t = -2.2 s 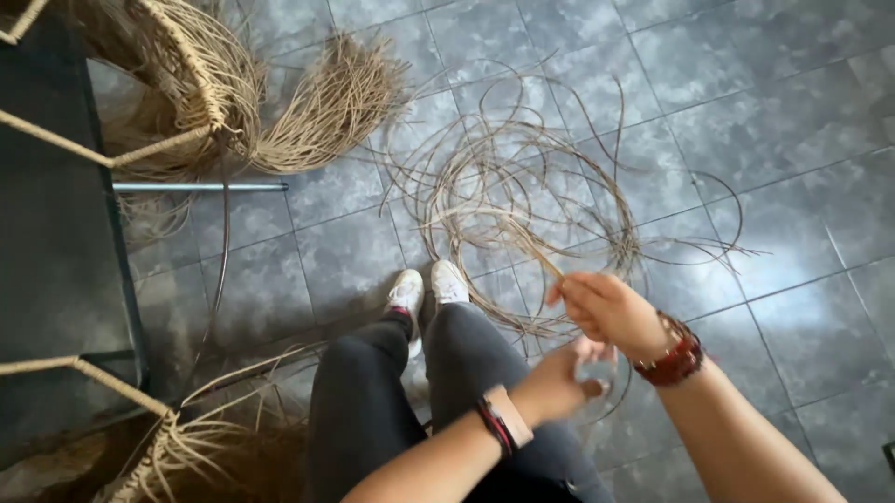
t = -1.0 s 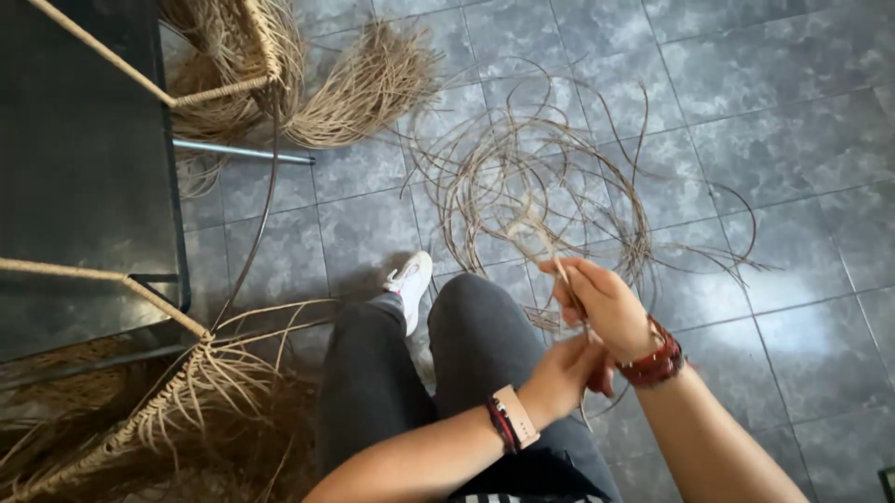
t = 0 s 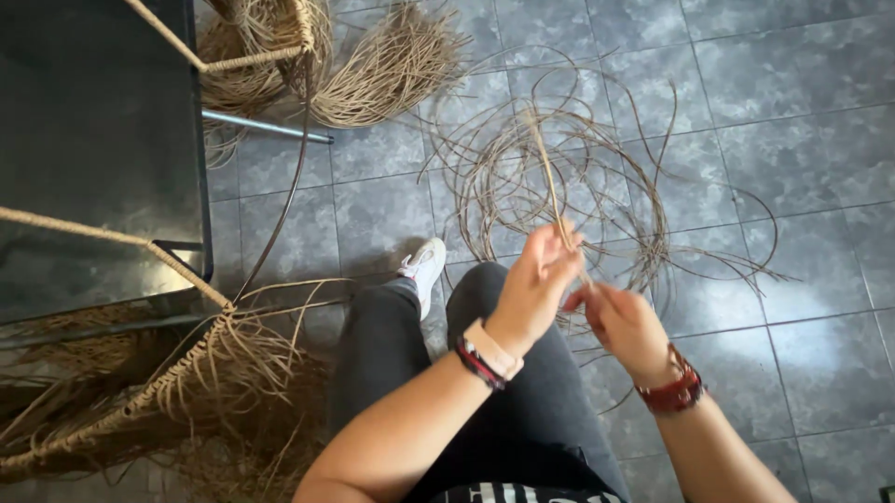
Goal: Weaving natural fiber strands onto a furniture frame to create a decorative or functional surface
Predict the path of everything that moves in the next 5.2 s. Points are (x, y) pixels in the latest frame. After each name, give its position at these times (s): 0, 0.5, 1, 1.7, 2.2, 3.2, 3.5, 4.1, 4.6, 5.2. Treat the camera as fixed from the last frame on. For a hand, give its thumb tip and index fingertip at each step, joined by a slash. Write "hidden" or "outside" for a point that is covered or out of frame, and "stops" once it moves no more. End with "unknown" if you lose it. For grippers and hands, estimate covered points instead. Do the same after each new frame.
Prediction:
tan fiber strand: (576, 265) (582, 290) (575, 307) (546, 366) (414, 401) (363, 392) (332, 393) (298, 385) (274, 414) (258, 296)
left hand: (580, 256)/(572, 229) (576, 273)/(596, 263) (564, 286)/(586, 285) (536, 365)/(551, 321) (412, 455)/(374, 382) (341, 425)/(328, 410) (329, 432)/(284, 379) (249, 419)/(236, 439) (233, 450)/(202, 397) (309, 288)/(303, 294)
right hand: (593, 290)/(572, 309) (582, 292)/(559, 317) (581, 305)/(588, 344) (545, 360)/(573, 373) (470, 385)/(497, 381) (377, 382)/(395, 375) (387, 360)/(413, 358) (413, 340)/(440, 348) (382, 341)/(381, 337) (210, 287)/(199, 283)

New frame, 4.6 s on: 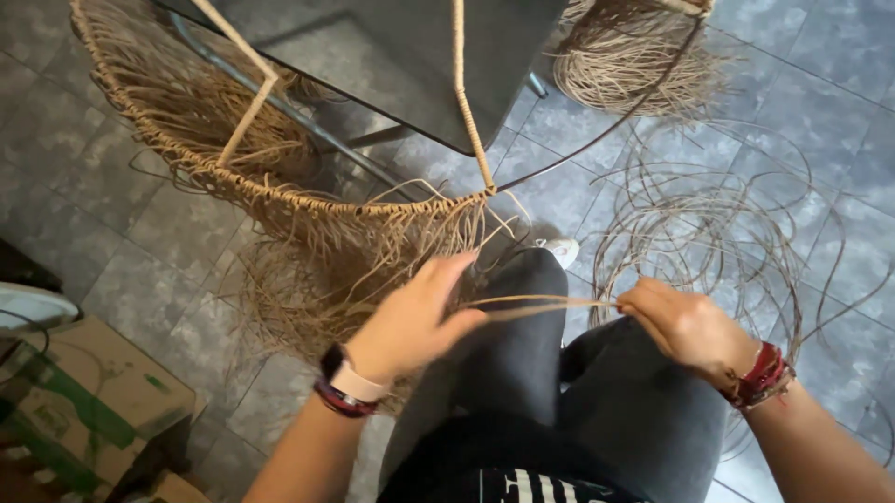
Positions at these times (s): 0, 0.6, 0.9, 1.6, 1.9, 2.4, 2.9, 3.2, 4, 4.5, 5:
tan fiber strand: (503, 306) (498, 191) (479, 205) (500, 220) (502, 200) (499, 206) (502, 220) (507, 239) (508, 284) (499, 267) (500, 276)
left hand: (482, 314)/(474, 252) (522, 214)/(506, 214) (496, 205)/(467, 187) (536, 270)/(527, 286) (498, 186)/(496, 195) (519, 243)/(506, 226) (511, 249)/(519, 273) (524, 246)/(529, 249) (512, 245)/(516, 265) (508, 322)/(501, 340) (514, 354)/(506, 363)
right hand: (628, 315)/(620, 309) (513, 164)/(504, 154) (476, 163)/(477, 167) (519, 239)/(499, 235) (519, 225)/(519, 217) (513, 222)/(507, 232) (502, 227)/(503, 224) (500, 232)/(503, 225) (495, 226)/(497, 231) (498, 233)/(498, 238) (502, 231)/(502, 238)

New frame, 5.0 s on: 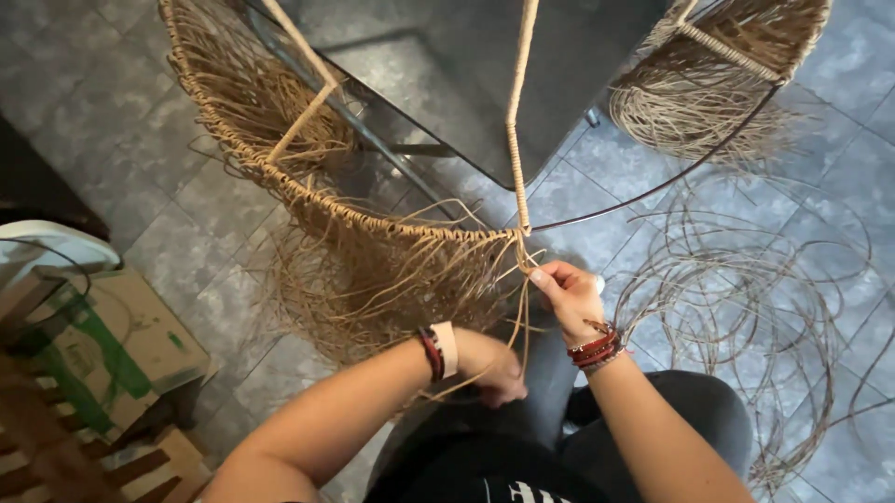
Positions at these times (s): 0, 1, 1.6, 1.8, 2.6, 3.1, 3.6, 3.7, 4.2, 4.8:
tan fiber strand: (522, 319) (512, 293) (503, 225) (505, 227) (529, 342) (500, 280) stops
left hand: (522, 399)/(512, 406) (535, 268)/(524, 266) (489, 187)/(491, 195) (490, 188)/(492, 195) (532, 292)/(535, 291) (484, 285)/(481, 290) (497, 296)/(472, 304) (488, 253)/(485, 242) (438, 234)/(428, 225) (458, 249)/(444, 240)
right hand: (531, 272)/(530, 278) (547, 277)/(534, 274) (545, 287)/(534, 299) (544, 282)/(536, 294) (544, 298)/(540, 279) (506, 262)/(515, 269) (524, 292)/(533, 283) (543, 266)/(552, 252) (518, 247)/(537, 238) (512, 250)/(544, 246)

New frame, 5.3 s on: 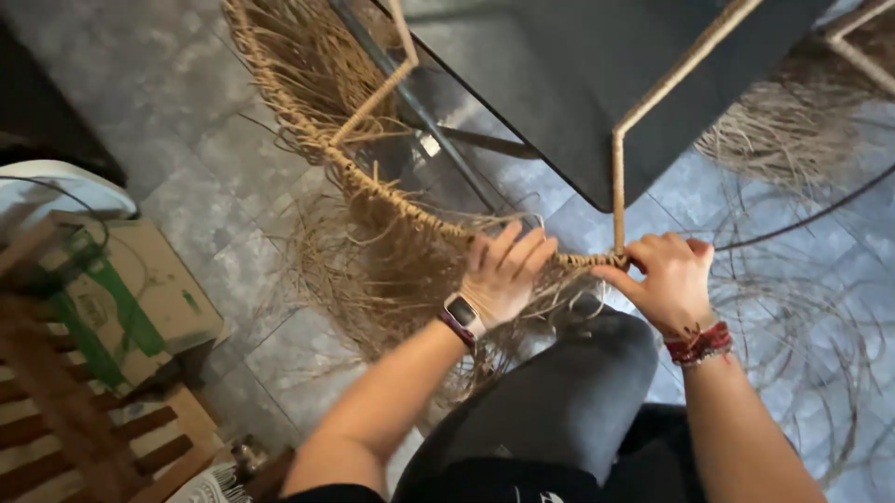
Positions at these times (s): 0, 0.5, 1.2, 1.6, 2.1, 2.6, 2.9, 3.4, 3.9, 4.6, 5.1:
dark red-brown stool: hidden hidden hidden hidden outside outside outside (542, 459) (590, 427) (592, 408) (592, 408)
left hand: (543, 261)/(555, 242) (518, 289)/(519, 290) (644, 388)/(671, 378) (832, 489)/outside outside outside outside (615, 502)/(581, 490) (713, 433)/(660, 424) (833, 443)/(797, 438) (835, 304)/(832, 314)
right hand: (591, 269)/(633, 271) (594, 262)/(629, 266) (646, 383)/(659, 341) (799, 488)/(816, 457) outside outside outside/(805, 483) (724, 489)/(720, 472) (771, 474)/(771, 454) (778, 432)/(781, 416) (761, 323)/(756, 322)

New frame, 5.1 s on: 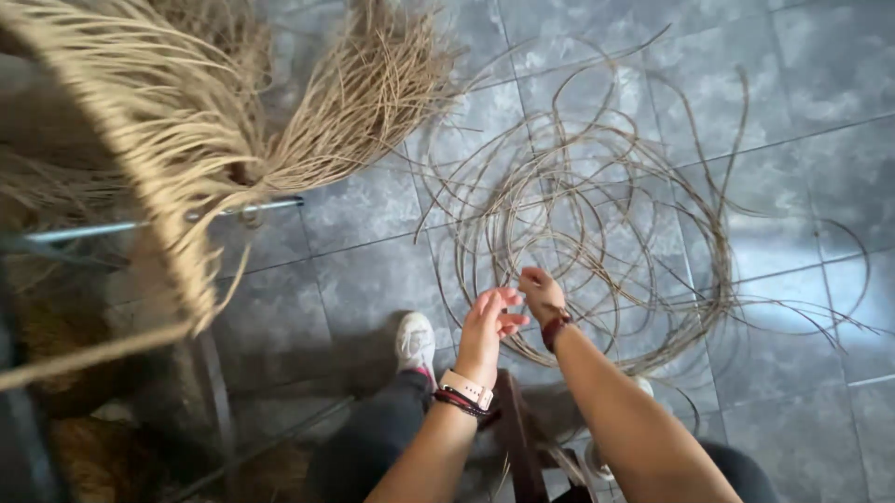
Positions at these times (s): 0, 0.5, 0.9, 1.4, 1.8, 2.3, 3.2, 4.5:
tan fiber strand: hidden (495, 252) (510, 336) outside outside outside outside outside
left hand: (497, 294)/(511, 291) (487, 278)/(496, 280) (494, 286)/(523, 300) outside outside outside outside outside
right hand: (522, 279)/(524, 272) (493, 248)/(485, 259) (521, 364)/(538, 374) outside/(529, 492) outside outside outside outside

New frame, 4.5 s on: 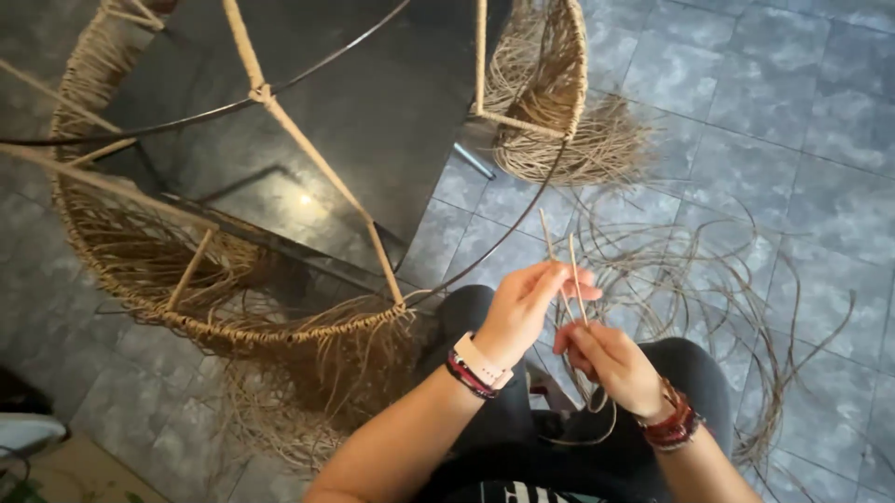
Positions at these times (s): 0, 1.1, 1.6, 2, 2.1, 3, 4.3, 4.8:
tan fiber strand: (587, 342) (622, 330) (626, 351) (578, 344) (544, 329) (481, 317) (435, 336) (410, 325)
left hand: (564, 268)/(589, 282) (618, 336)/(593, 337) (627, 362)/(599, 366) (592, 359)/(571, 354) (522, 346)/(524, 344) (469, 323)/(461, 338) (402, 349)/(396, 357) (459, 313)/(462, 298)
right hand: (575, 328)/(557, 355) (648, 343)/(644, 347) (680, 357)/(687, 373) (583, 357)/(594, 362) (604, 331)/(623, 344) (533, 298)/(544, 303) (548, 318)/(552, 317) (479, 270)/(469, 265)

